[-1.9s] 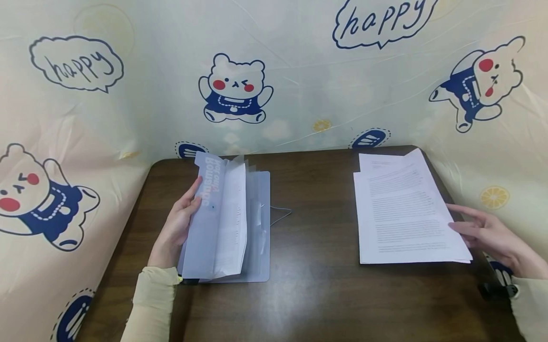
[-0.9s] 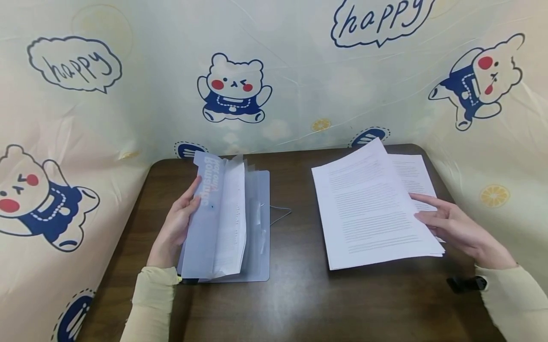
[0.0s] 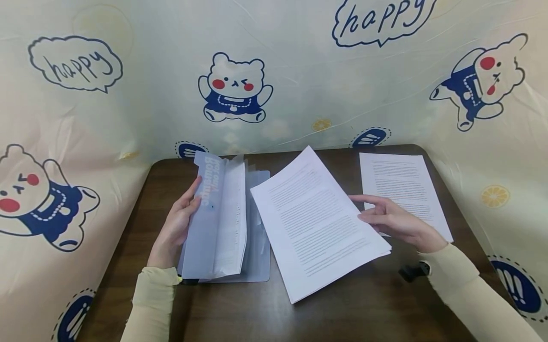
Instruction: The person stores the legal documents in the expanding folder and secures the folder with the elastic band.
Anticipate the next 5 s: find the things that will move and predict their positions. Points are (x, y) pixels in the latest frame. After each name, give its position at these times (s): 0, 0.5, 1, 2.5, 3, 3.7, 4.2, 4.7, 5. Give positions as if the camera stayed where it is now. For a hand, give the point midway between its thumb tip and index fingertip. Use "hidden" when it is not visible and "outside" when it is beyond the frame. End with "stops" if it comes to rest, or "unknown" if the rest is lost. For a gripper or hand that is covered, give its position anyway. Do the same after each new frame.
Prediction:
stack of printed documents: (315, 222) (294, 214) (282, 218) (269, 216) (261, 216) (258, 221) stops
right hand: (343, 209) (321, 202) (306, 205) (286, 215) (269, 218) (255, 222) (250, 229) (270, 218) (304, 200)

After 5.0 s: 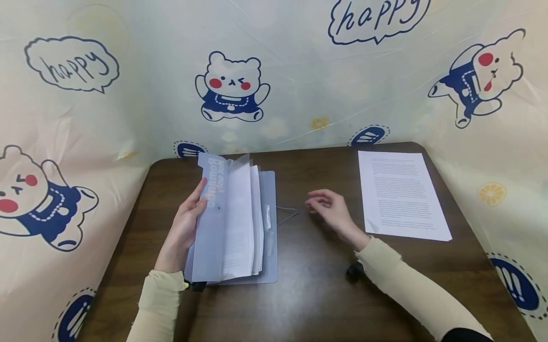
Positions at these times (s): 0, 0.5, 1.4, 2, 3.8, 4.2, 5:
stack of printed documents: (401, 193) (401, 193) (401, 193) (400, 193) (390, 185) (371, 194) (326, 216)
right hand: (302, 199) (346, 183) (414, 176) (423, 191) (418, 187) unknown

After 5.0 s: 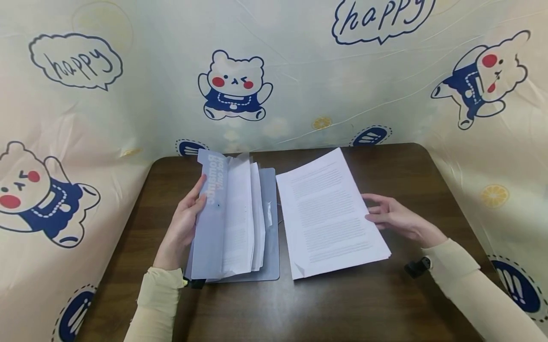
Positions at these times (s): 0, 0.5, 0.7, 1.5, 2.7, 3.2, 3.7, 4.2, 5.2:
stack of printed documents: (328, 216) (308, 217) (305, 216) (312, 222) (303, 210) (297, 210) (316, 208) (304, 216) (288, 216)
right hand: (354, 206) (331, 208) (328, 205) (330, 202) (319, 195) (314, 194) (336, 194) (322, 203) (301, 216)

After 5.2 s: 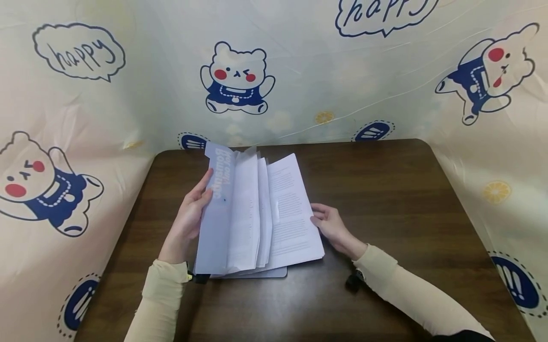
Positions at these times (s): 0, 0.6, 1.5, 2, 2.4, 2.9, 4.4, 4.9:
lavender expanding folder: (233, 214) (243, 214) (251, 216) (257, 219) stops
left hand: (203, 177) (210, 178) (225, 181) (238, 184) (253, 189) (270, 195) (251, 221) (222, 220)
right hand: (302, 211) (282, 217) (282, 219) (299, 206) (309, 200) (307, 210) (303, 207) (300, 205)

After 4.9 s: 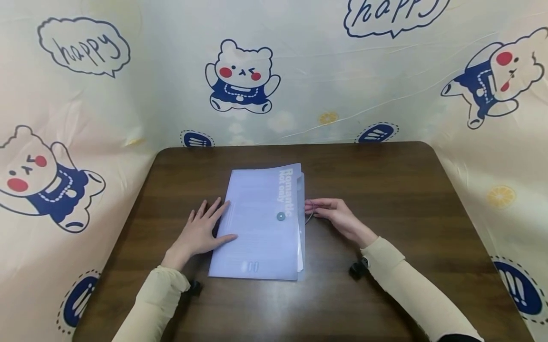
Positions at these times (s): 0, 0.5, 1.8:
right hand: (303, 206) (291, 207) (270, 215)

